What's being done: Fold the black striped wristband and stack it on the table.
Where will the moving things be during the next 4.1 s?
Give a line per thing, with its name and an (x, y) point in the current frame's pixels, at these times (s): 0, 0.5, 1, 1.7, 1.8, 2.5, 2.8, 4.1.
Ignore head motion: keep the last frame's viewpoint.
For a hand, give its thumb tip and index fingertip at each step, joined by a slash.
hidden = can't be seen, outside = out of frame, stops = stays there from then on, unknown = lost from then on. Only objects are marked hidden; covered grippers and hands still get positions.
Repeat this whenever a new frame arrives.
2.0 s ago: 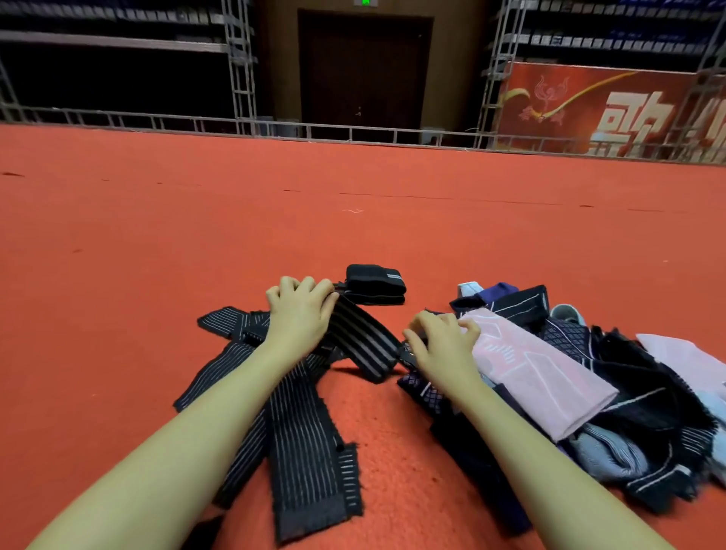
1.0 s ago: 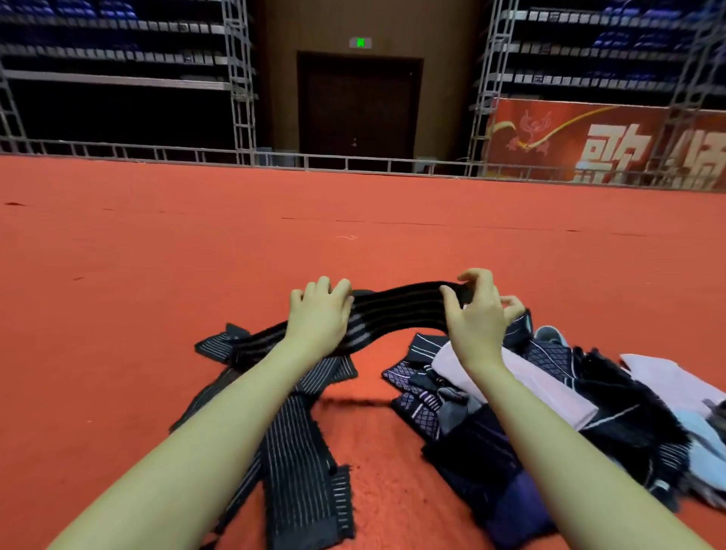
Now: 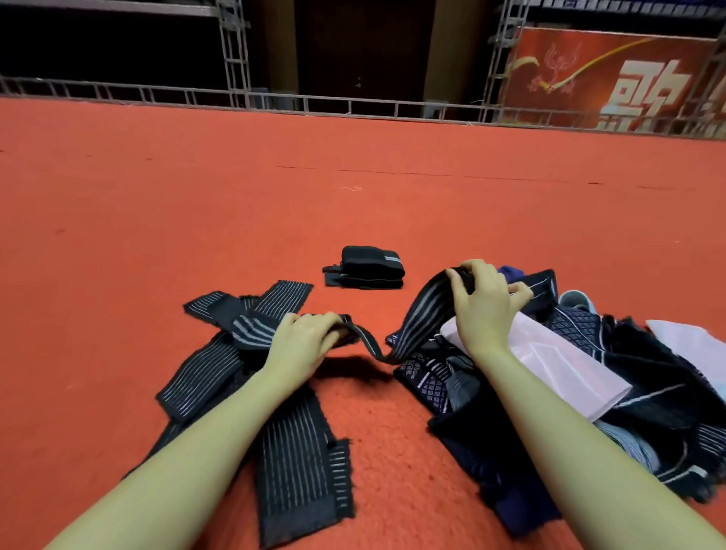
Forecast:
black wristband with wide gray stripes: (369, 340) (367, 323) (354, 323) (299, 272) (307, 278) (397, 356) (409, 359) (312, 364)
left hand: (340, 327)/(335, 328) (336, 329)/(326, 284) (307, 306)/(290, 310) (237, 236)/(228, 243) (269, 247)/(250, 252) (398, 377)/(392, 346) (413, 371)/(414, 347) (291, 378)/(289, 349)
right hand: (453, 269)/(458, 272) (484, 264)/(480, 256) (454, 277)/(455, 269) (431, 217)/(426, 210) (440, 216)/(435, 207) (516, 278)/(511, 258) (498, 285)/(502, 272) (341, 339)/(352, 333)

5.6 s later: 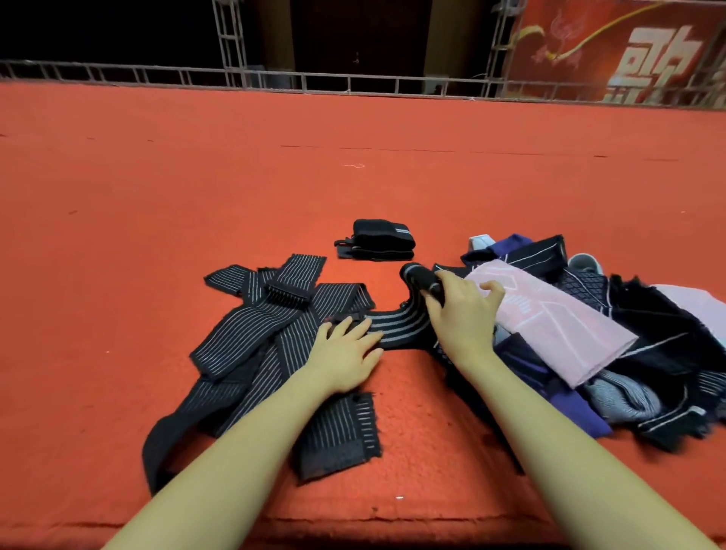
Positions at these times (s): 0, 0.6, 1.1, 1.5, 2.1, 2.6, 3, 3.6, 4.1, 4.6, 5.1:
black wristband with wide gray stripes: (399, 327) (379, 321) (390, 322) (393, 320) (380, 241) (380, 271) (384, 253) (389, 210) (382, 230) (382, 222) (382, 222)
left hand: (380, 345)/(381, 326) (367, 332)/(371, 313) (370, 327)/(355, 295) (382, 336)/(373, 299) (363, 266)/(360, 228) (370, 277)/(363, 252) (367, 271)/(368, 244) (380, 211)/(381, 195) (379, 237)/(374, 221) (365, 249)/(363, 217) (309, 323)/(304, 301)
right hand: (433, 293)/(437, 285) (390, 316)/(388, 321) (407, 343)/(429, 338) (406, 319)/(418, 300) (398, 237)/(409, 224) (393, 274)/(402, 264) (397, 258)/(406, 250) (403, 208)/(410, 207) (392, 235)/(392, 226) (385, 242)/(386, 225) (322, 328)/(332, 318)

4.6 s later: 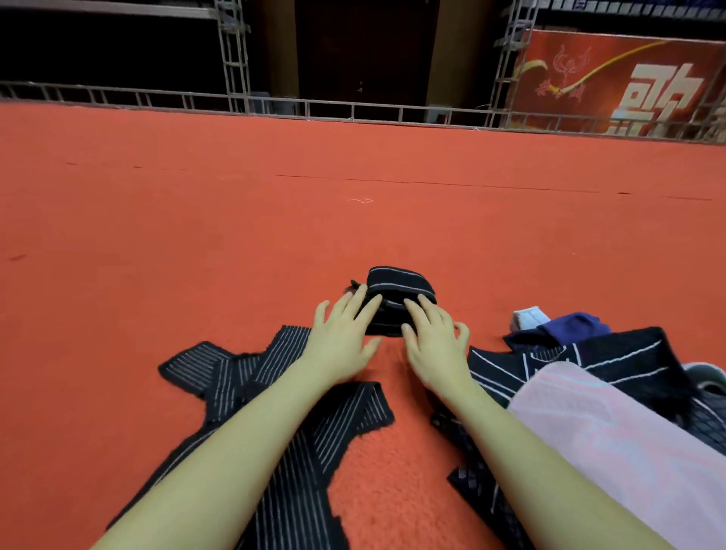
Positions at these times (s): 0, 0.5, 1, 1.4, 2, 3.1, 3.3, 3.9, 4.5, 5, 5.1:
black pinstriped wristband: (289, 499) (289, 499) (323, 534) (334, 511) (428, 408) (419, 402) (438, 384) (467, 425) (436, 417) (420, 425) (406, 427)
left hand: (380, 333)/(377, 288) (298, 469)/(293, 421) (285, 498)/(284, 496) (285, 479)/(279, 434) (420, 426)/(420, 408) (395, 448)/(383, 399) (411, 441)/(402, 384) (459, 491)/(443, 439) (371, 456)/(356, 431) (341, 433)/(352, 409) (314, 451)/(317, 441)
right hand: (406, 322)/(407, 296) (318, 483)/(333, 449) (289, 506)/(319, 465) (338, 460)/(343, 461) (453, 407)/(443, 409) (498, 438)/(501, 428) (520, 392)/(520, 389) (596, 375)/(603, 361) (519, 391)/(511, 375) (528, 390)/(518, 385) (520, 389)/(504, 382)

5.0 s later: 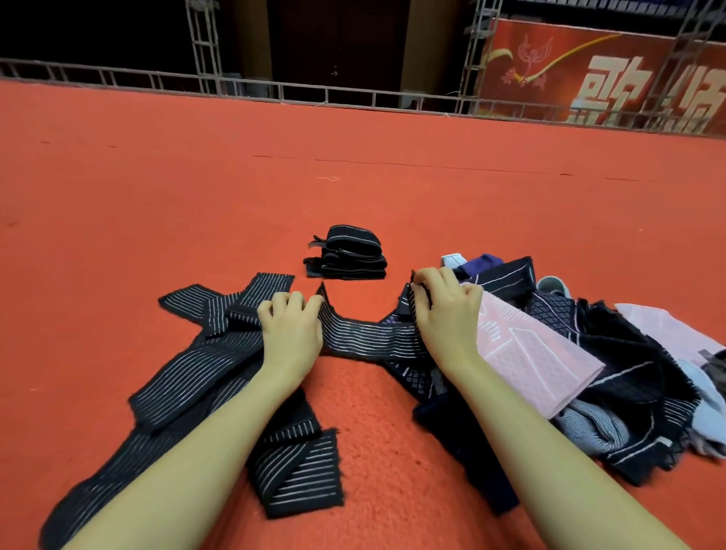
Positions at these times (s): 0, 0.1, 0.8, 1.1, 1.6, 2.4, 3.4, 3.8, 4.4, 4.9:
black pinstriped wristband: (365, 339) (353, 341) (300, 342) (301, 344) (300, 346) (322, 347) (341, 353) (338, 353) (346, 348) (298, 269)
left hand: (300, 332)/(308, 314) (281, 342)/(283, 335) (266, 354)/(266, 338) (275, 356)/(279, 339) (282, 358)/(279, 348) (280, 358)/(288, 339) (318, 364)/(323, 345) (314, 353)/(313, 331) (331, 374)/(328, 345) (273, 284)/(277, 264)
right hand: (421, 285)/(416, 283) (412, 280)/(405, 280) (294, 329)/(295, 314) (295, 355)/(305, 337) (310, 330)/(315, 335) (359, 351)/(377, 332) (354, 333)/(349, 326) (350, 344)/(353, 341) (357, 352)/(354, 330) (304, 275)/(307, 257)

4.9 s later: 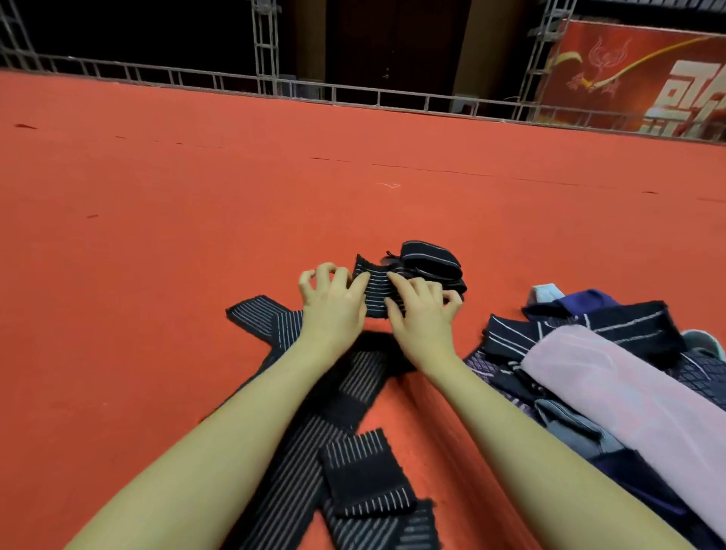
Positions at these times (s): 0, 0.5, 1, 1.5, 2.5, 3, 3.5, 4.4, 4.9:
black pinstriped wristband: (377, 289) (350, 268) (347, 271) stops
black pinstriped wristband: (286, 329) (286, 329) (286, 329) (328, 324) (361, 300) (497, 366) (496, 417) (474, 412) (484, 483)
left hand: (352, 306)/(358, 283) (335, 263)/(338, 251) (330, 277)/(332, 267) (326, 306)/(314, 298) (340, 290)/(339, 291) (438, 333)/(426, 339) (440, 396)/(414, 390) (371, 363)/(366, 361) (419, 424)/(403, 388)
right hand: (389, 300)/(391, 279) (357, 280)/(358, 269) (354, 288)/(358, 284) (344, 304)/(357, 281) (378, 291)/(375, 290) (510, 328)/(491, 317) (512, 370)/(498, 355) (564, 335)/(534, 305) (549, 369)/(521, 331)

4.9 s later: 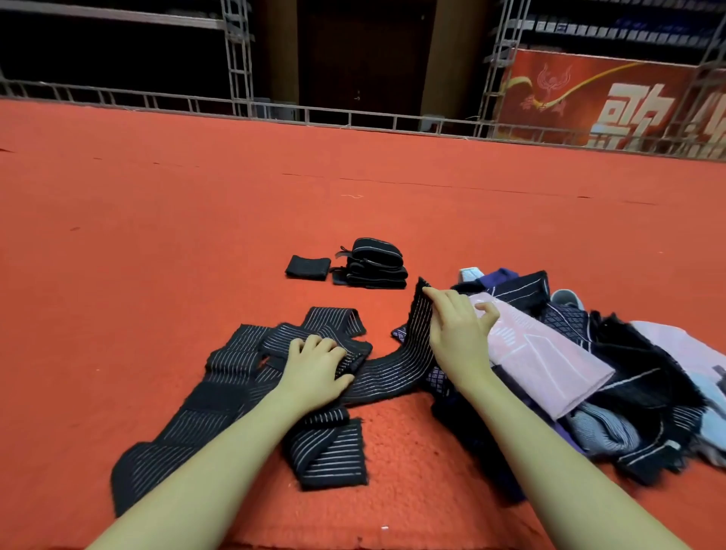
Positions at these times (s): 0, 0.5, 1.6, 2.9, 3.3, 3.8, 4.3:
black pinstriped wristband: (380, 380) (365, 380) (341, 366) (330, 381) (361, 377) (363, 384) (374, 381)
left hand: (356, 370)/(346, 347) (334, 362)/(324, 358) (331, 336)/(328, 338) (294, 385)/(280, 366) (347, 366)/(350, 342) (349, 361)/(361, 348) (357, 360)/(362, 368)
right hand: (443, 315)/(427, 291) (402, 326)/(399, 322) (346, 341)/(351, 344) (374, 349)/(380, 339) (390, 357)/(387, 336) (397, 373)/(390, 366) (420, 340)/(412, 331)

